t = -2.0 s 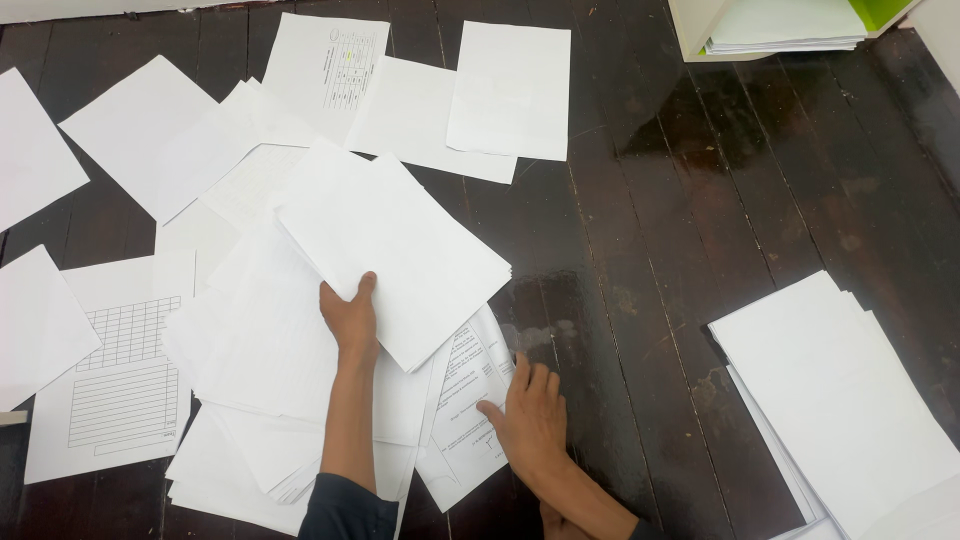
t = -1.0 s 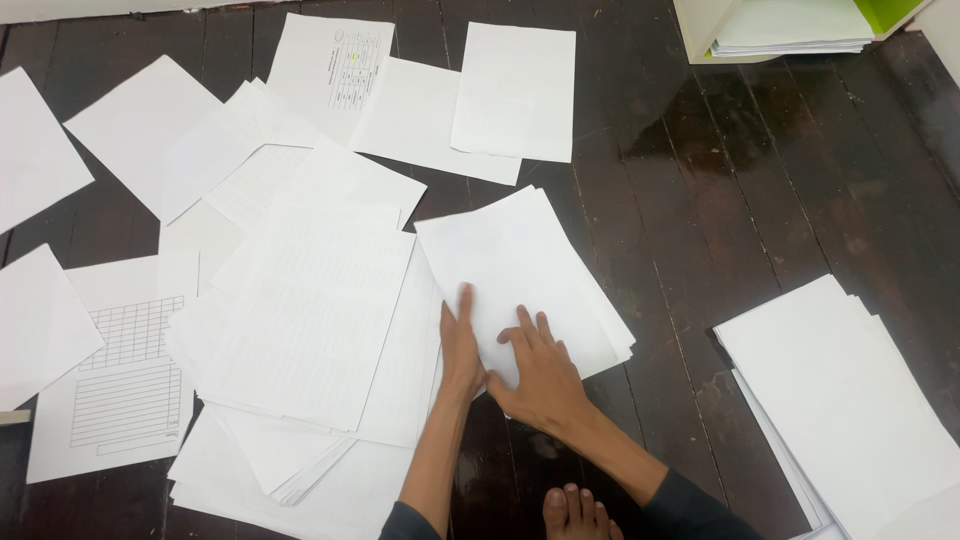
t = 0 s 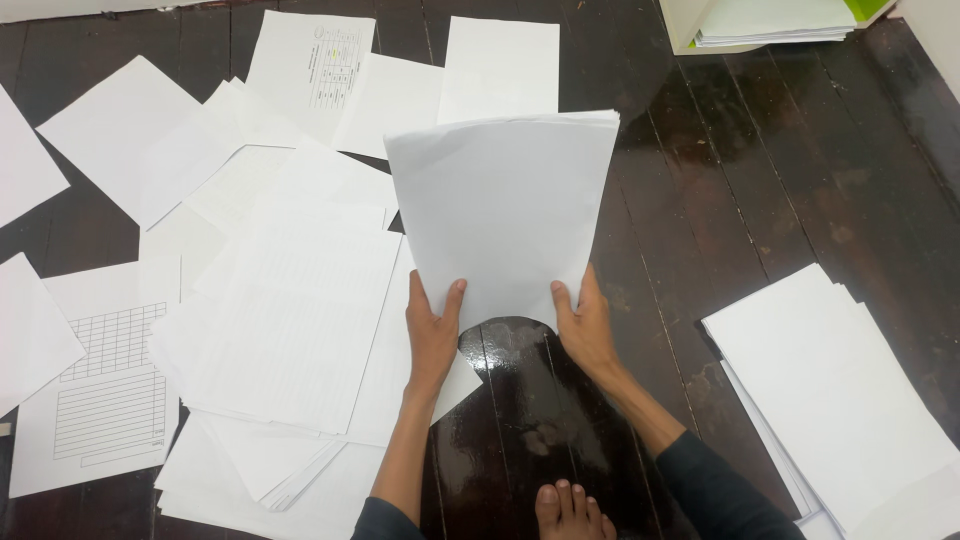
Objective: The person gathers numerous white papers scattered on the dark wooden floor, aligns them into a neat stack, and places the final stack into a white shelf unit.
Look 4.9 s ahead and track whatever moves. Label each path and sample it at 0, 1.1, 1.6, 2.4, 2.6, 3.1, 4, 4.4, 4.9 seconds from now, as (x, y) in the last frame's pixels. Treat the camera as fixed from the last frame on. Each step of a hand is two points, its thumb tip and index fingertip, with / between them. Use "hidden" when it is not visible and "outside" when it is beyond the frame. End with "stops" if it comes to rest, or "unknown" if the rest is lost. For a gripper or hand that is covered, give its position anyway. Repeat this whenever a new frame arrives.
stack of white papers: (502, 218) (756, 359) (756, 359) (756, 359) (756, 359) (756, 359) hidden hidden hidden
stack of white papers: hidden hidden hidden (258, 284) (234, 295) (285, 295) (181, 454) (218, 438) (246, 442)
white sheet with printed text: hidden hidden hidden hidden hidden hidden (300, 270) (287, 235) (202, 354)
left hand: (466, 280)/(451, 263) (704, 319)/(685, 325) (364, 324)/(297, 296) (264, 313)/(274, 324) (165, 352)/(182, 335) (268, 340)/(229, 337) (124, 521)/(130, 499) (171, 503)/(135, 473) (152, 468)/(179, 436)
right hand: (557, 285)/(560, 263) (805, 330)/(809, 310) (416, 290)/(432, 237) (447, 220)/(459, 210) (480, 236)/(491, 219) (335, 332)/(339, 287) (376, 350)/(328, 313) (318, 226)/(305, 227) (298, 451)/(275, 447)

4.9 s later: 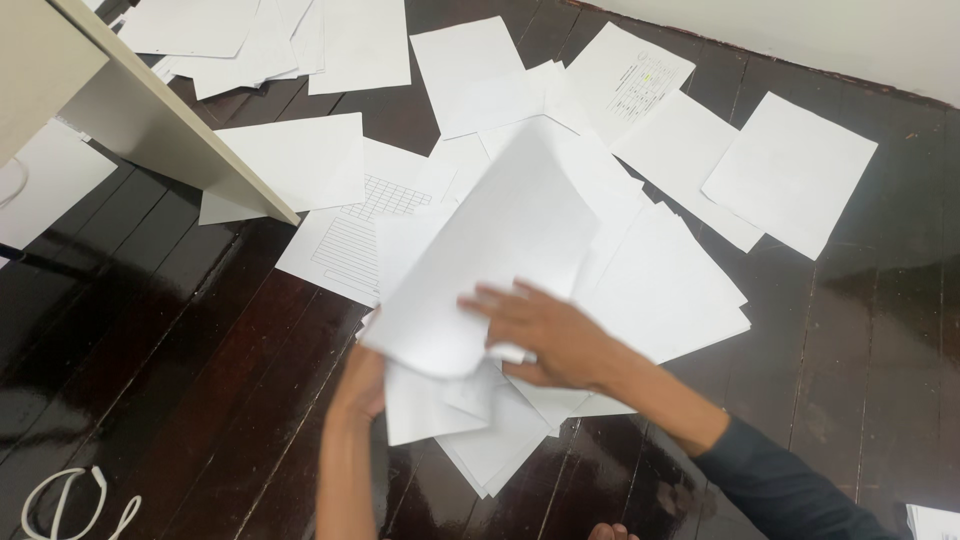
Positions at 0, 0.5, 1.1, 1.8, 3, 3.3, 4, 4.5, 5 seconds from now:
stack of white papers: (442, 337) (473, 347) (476, 249) (389, 315) (435, 351) (439, 334) (431, 341) (436, 325) (464, 210)
left hand: (390, 313)/(401, 303) (446, 346)/(438, 331) (453, 272)/(431, 256) (350, 336)/(347, 325) (395, 338)/(394, 350) (395, 339)/(388, 348) (381, 334)/(384, 342) (377, 326)/(378, 324) (436, 301)/(419, 280)
right hand: (502, 368)/(495, 353) (545, 425)/(517, 421) (562, 231)/(556, 211) (535, 313)/(520, 277) (469, 422)/(467, 386) (483, 348)/(527, 300) (497, 366)/(514, 345) (497, 353)/(526, 324) (533, 284)/(537, 271)

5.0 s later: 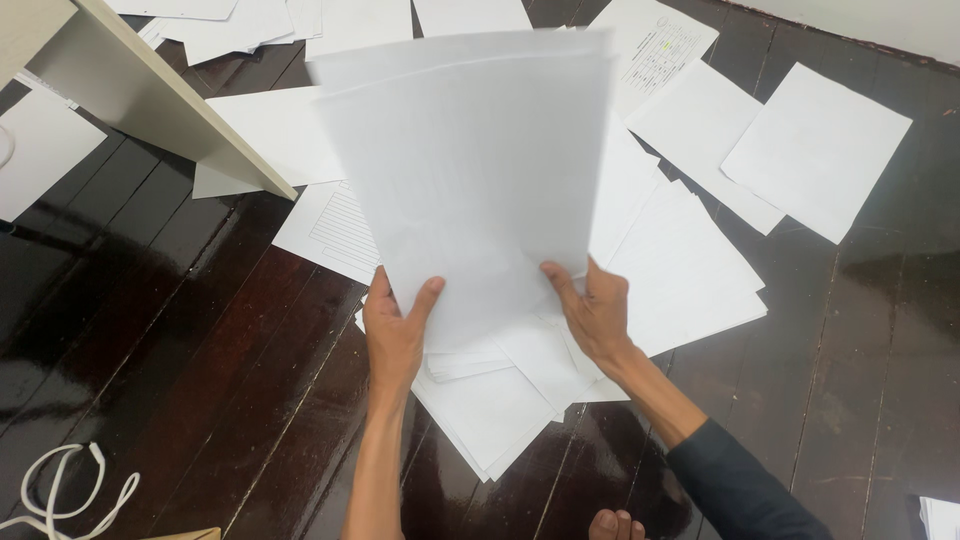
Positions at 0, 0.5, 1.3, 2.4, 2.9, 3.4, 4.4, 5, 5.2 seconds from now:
stack of white papers: (473, 187) (491, 250) (399, 295) (457, 327) (424, 316) (406, 324) (451, 338) (412, 214) (449, 173)
white paper sheet: hidden hidden hidden (560, 208) (560, 208) (556, 203) (448, 308) hidden hidden
white printed form: hidden hidden hidden hidden hidden hidden hidden (584, 166) (616, 168)
left hand: (442, 281)/(425, 259) (453, 286)/(448, 273) (369, 316)/(355, 300) (423, 322)/(398, 312) (376, 316)/(374, 302) (362, 321)/(360, 309) (364, 304)/(399, 313) (368, 263)/(362, 241) (391, 237)/(367, 204)
right hand: (542, 267)/(547, 253) (532, 276)/(549, 254) (527, 297)/(530, 264) (485, 419)/(483, 417) (517, 305)/(522, 268) (533, 281)/(534, 250) (480, 383)/(459, 349) (491, 235)/(511, 195) (532, 198)/(528, 171)

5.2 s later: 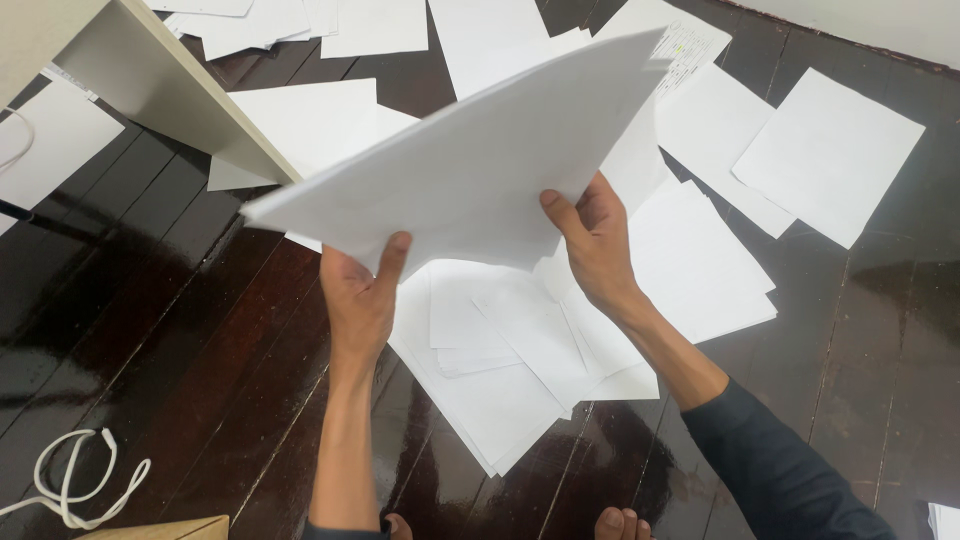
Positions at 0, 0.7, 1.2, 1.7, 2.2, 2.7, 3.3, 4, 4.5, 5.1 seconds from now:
stack of white papers: (465, 172) (461, 253) (589, 305) (624, 311) (623, 310) (621, 306) (568, 290) (581, 312) stops
white printed form: (630, 172) (754, 206) (805, 256) (797, 239) (702, 283) hidden hidden hidden hidden hidden
white paper sheet: (690, 270) (690, 270) (690, 270) (690, 270) (690, 270) (690, 270) (708, 249) (594, 298) hidden hidden
left hand: (407, 234)/(382, 200) (421, 284)/(411, 264) (542, 316)/(532, 288) (588, 318)/(584, 297) (577, 263)/(581, 281) (572, 306)/(562, 286) (527, 292)/(518, 275) (508, 267)/(522, 290) (539, 307)/(531, 300) (541, 307)/(531, 299)
right hand: (545, 200)/(541, 173) (602, 237)/(621, 216) (755, 325)/(824, 324) (820, 325)/(854, 290) (705, 362)/(746, 340) (722, 327)/(731, 335) (786, 269)/(800, 249) (665, 231)/(678, 215) (692, 271)/(764, 258) (706, 312)/(770, 293)

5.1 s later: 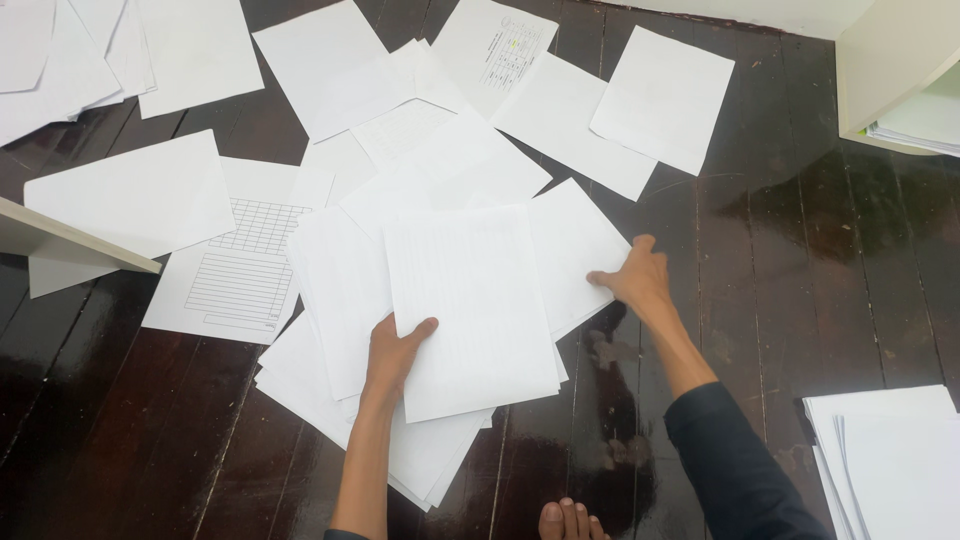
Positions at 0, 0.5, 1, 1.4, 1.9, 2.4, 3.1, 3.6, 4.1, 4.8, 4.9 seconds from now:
stack of white papers: (470, 312) (472, 315) (475, 325) (472, 317) (474, 319) (475, 316) (477, 319) (488, 221) (592, 250) outside (844, 399)
white paper sheet: (578, 255) (623, 201) (481, 302) hidden hidden hidden hidden hidden hidden hidden hidden
white paper sheet: hidden hidden (587, 250) (587, 250) (578, 255) (573, 218) hidden hidden hidden hidden hidden
left hand: (433, 322)/(425, 315) (440, 327)/(421, 310) (368, 292)/(416, 305) (429, 319)/(424, 311) (433, 319)/(426, 312) (431, 321)/(424, 315) (432, 325)/(423, 312) (450, 266)/(404, 237) (562, 293)/(538, 267) outside (862, 538)/outside
right hand: (593, 275)/(642, 242) (687, 130)/(692, 112) (505, 228)/(518, 208) (553, 238)/(605, 211) (572, 274)/(625, 241) (598, 171)/(646, 104) (498, 269)/(511, 224) (562, 225)/(573, 202) (670, 272)/(676, 249) outside outside

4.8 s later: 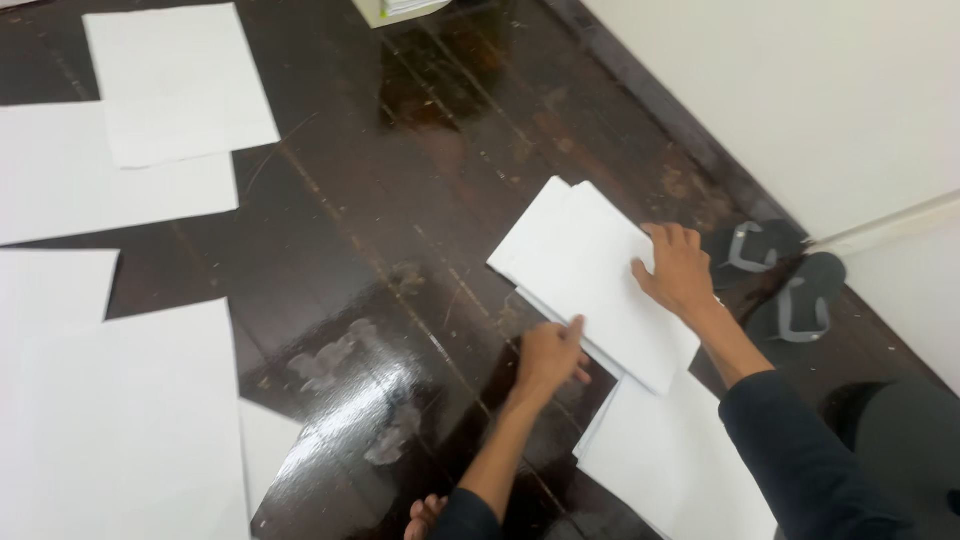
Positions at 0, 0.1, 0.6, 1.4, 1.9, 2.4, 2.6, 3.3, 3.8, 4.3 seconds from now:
stack of white papers: (607, 285) (397, 272) (397, 272) (397, 272) (397, 272) (397, 272) (397, 272) hidden hidden hidden
thin stack of white papers: hidden hidden (176, 423) (60, 463) (42, 507) (67, 517) (47, 534) outside outside outside
white paper sheet: hidden hidden outside outside (4, 290) outside (0, 484) hidden hidden hidden
left hand: (585, 325)/(581, 354) (546, 322)/(550, 337) (175, 396)/(153, 385) outside outside outside outside outside outside outside
right hand: (636, 273)/(650, 232) (607, 257)/(609, 233) (254, 335)/(260, 306) (32, 329)/(59, 325) (62, 271)/(89, 204) outside outside outside outside outside

